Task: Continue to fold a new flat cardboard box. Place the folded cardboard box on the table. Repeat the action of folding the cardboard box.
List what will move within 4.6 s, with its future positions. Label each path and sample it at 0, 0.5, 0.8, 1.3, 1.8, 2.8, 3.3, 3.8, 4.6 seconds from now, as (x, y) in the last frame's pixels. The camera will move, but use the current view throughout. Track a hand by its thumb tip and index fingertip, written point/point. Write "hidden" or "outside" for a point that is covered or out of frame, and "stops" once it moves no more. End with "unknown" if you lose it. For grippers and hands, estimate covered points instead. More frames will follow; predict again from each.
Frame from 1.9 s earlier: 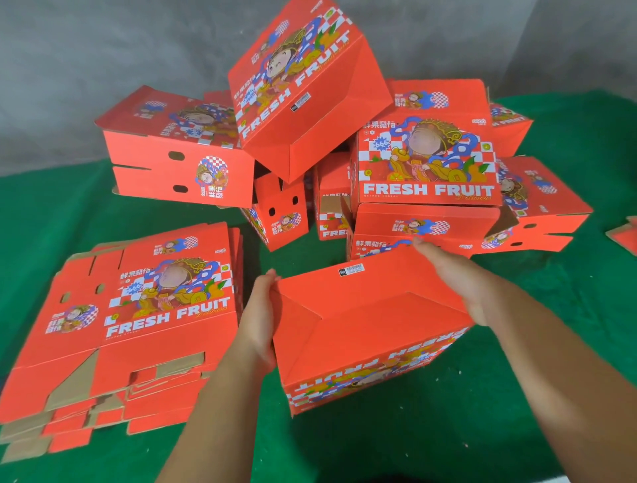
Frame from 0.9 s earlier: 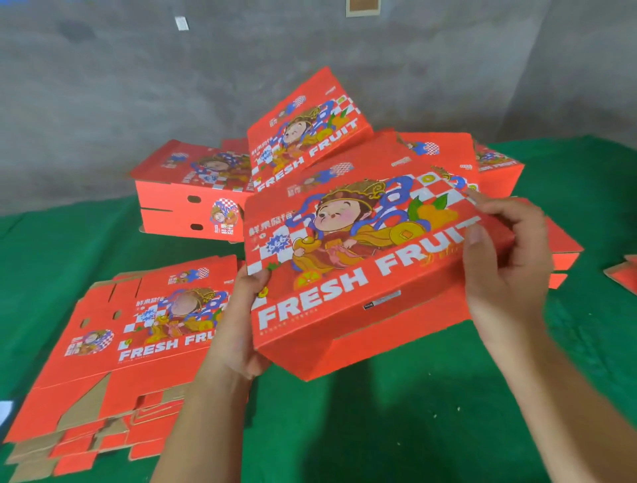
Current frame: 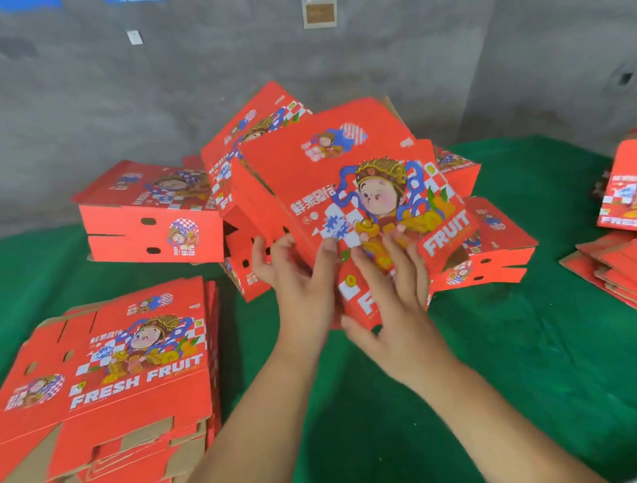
red Fresh Fruit cardboard box: (353, 204) (423, 144) (433, 142) (476, 165) (525, 340) stops
red Fresh Fruit cardboard box: (249, 134) (249, 134) (249, 134) (249, 134) (249, 134) (264, 174) (271, 144) (275, 155) (275, 155)
left hand: (336, 242)/(311, 234) (353, 256)/(343, 238) (370, 274)/(370, 255) (372, 271)/(375, 259) (371, 276)/(373, 266) (252, 248)/(227, 234) (274, 218)/(275, 211) (267, 222)/(267, 215) (253, 292)/(258, 284)
right hand: (341, 316)/(358, 250) (457, 195)/(449, 169) (443, 182)/(451, 152) (400, 229)/(399, 205) (377, 269)/(373, 247) (317, 244)/(341, 217) (291, 222)/(288, 195) (286, 210)/(283, 187) (258, 297)/(245, 278)

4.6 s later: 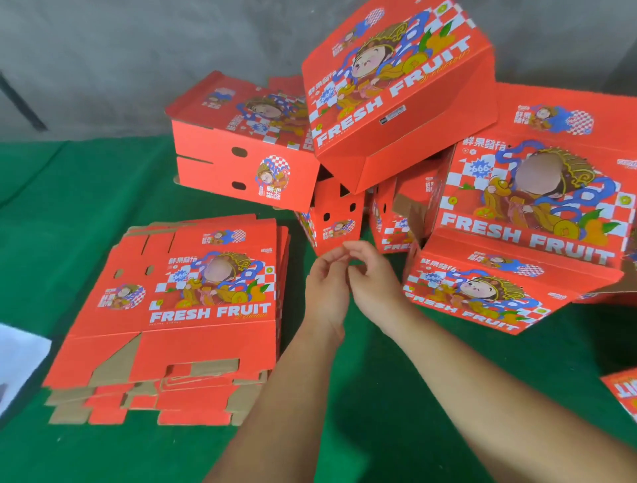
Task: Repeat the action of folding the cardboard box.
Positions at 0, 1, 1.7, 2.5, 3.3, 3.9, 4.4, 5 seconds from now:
red Fresh Fruit cardboard box: (179, 299) (272, 317) (308, 330) (396, 286) (462, 324) (475, 376) (486, 402) (489, 397)
left hand: (343, 264)/(349, 255) (269, 401)/(213, 367) (247, 389)/(293, 399) (429, 362)/(421, 340) (429, 340)/(463, 301) (384, 388)/(414, 383) (484, 455)/(474, 402) (421, 341)/(380, 312)
right hand: (349, 271)/(337, 245) (387, 328)/(382, 328) (432, 342)/(430, 333) (486, 319)/(478, 299) (540, 329)/(532, 321) (524, 378)/(528, 376) (510, 408)/(541, 397) (566, 387)/(559, 339)

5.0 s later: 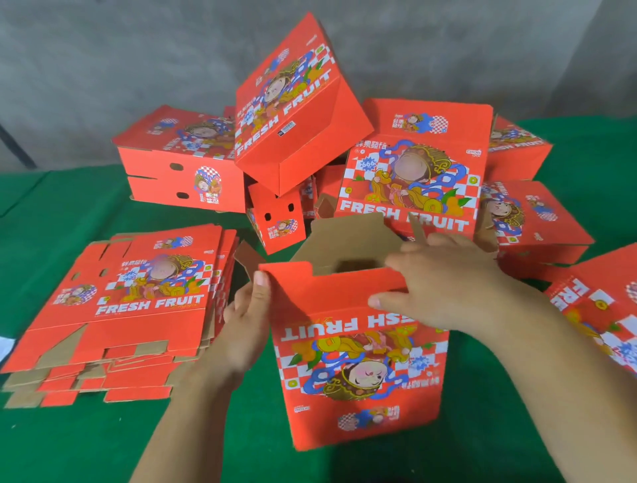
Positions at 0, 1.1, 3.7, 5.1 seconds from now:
red Fresh Fruit cardboard box: (358, 334) (352, 341) (335, 378) (280, 222)
left hand: (264, 270)/(268, 270) (252, 326)/(256, 298) (256, 366)/(255, 341) (199, 321)/(202, 311)
right hand: (364, 295)/(385, 273) (436, 312)/(444, 258) (394, 362)/(379, 319) (266, 290)/(299, 264)

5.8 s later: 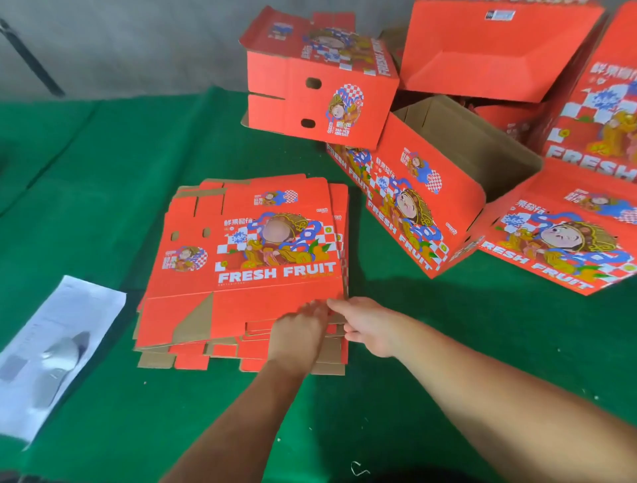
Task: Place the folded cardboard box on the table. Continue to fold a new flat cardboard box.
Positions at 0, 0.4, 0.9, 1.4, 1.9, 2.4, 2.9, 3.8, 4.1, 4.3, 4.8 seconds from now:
red Fresh Fruit cardboard box: (244, 264) (310, 272) (359, 265) (420, 271) (473, 270) (600, 263) (604, 302) (605, 298) (597, 308) (570, 301) (532, 298)
left hand: (313, 335)/(316, 320) (341, 319)/(332, 303) (339, 330)/(366, 332) (443, 333)/(418, 342) (500, 335)/(497, 327) outside/(543, 188) (585, 319)/(582, 296) (579, 325)/(538, 281) outside/(562, 317) (607, 364)/(525, 298) (488, 303)/(472, 301)
right hand: (323, 299)/(327, 306) (432, 291)/(419, 287) (494, 292)/(483, 276) (577, 287)/(570, 278) outside outside (621, 295)/(612, 282) outside outside outside outside

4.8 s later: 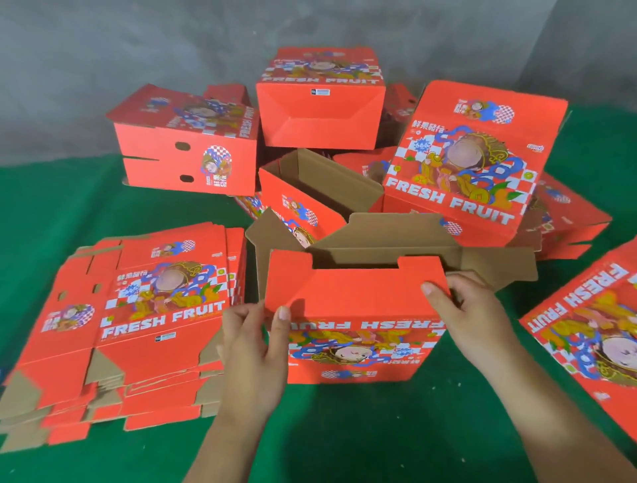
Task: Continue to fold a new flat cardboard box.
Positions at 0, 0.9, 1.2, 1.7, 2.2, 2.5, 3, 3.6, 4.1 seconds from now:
red Fresh Fruit cardboard box: (358, 304) (339, 305) (353, 308) (350, 308) (353, 307) (358, 307) (353, 308) (357, 309) (357, 313)
left hand: (287, 312)/(291, 313) (263, 269)/(276, 281) (281, 305)/(306, 259) (307, 257)/(313, 252) (295, 310)/(286, 245) (293, 316)/(277, 269) (279, 301)/(272, 267) (294, 294)/(295, 283) (290, 279)/(284, 252)
right hand: (427, 282)/(427, 289) (400, 300)/(391, 281) (388, 308)/(414, 256) (404, 312)/(402, 295) (412, 311)/(405, 293) (407, 304)/(400, 284) (404, 297)/(388, 272) (418, 258)/(429, 221) (379, 276)/(389, 241)

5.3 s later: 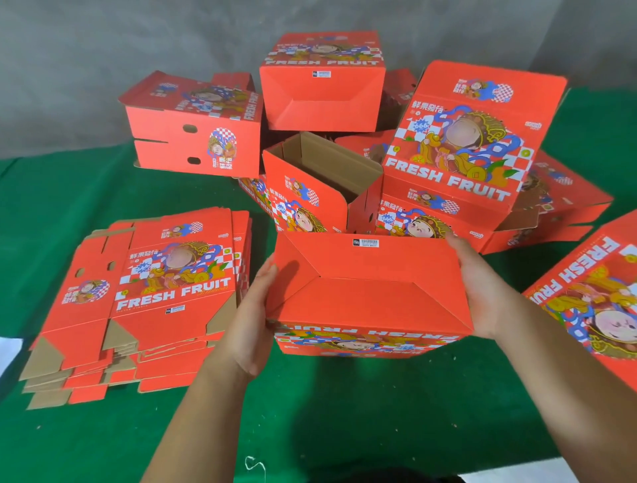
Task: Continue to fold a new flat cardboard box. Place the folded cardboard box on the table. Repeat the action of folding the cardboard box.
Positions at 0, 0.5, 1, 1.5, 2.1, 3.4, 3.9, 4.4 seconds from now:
red Fresh Fruit cardboard box: (366, 294) (363, 272) (377, 176) (346, 108) (335, 114) stops
red Fresh Fruit cardboard box: (144, 289) (144, 289) (144, 289) (144, 289) (144, 289) (119, 270) (167, 275) (239, 289)
left hand: (279, 262)/(292, 257) (223, 205)/(278, 222) (323, 135)/(299, 127) (304, 167)/(289, 142) (325, 185)/(330, 182) (115, 353)/(86, 335) (136, 319)/(150, 338) (131, 331)/(140, 362)

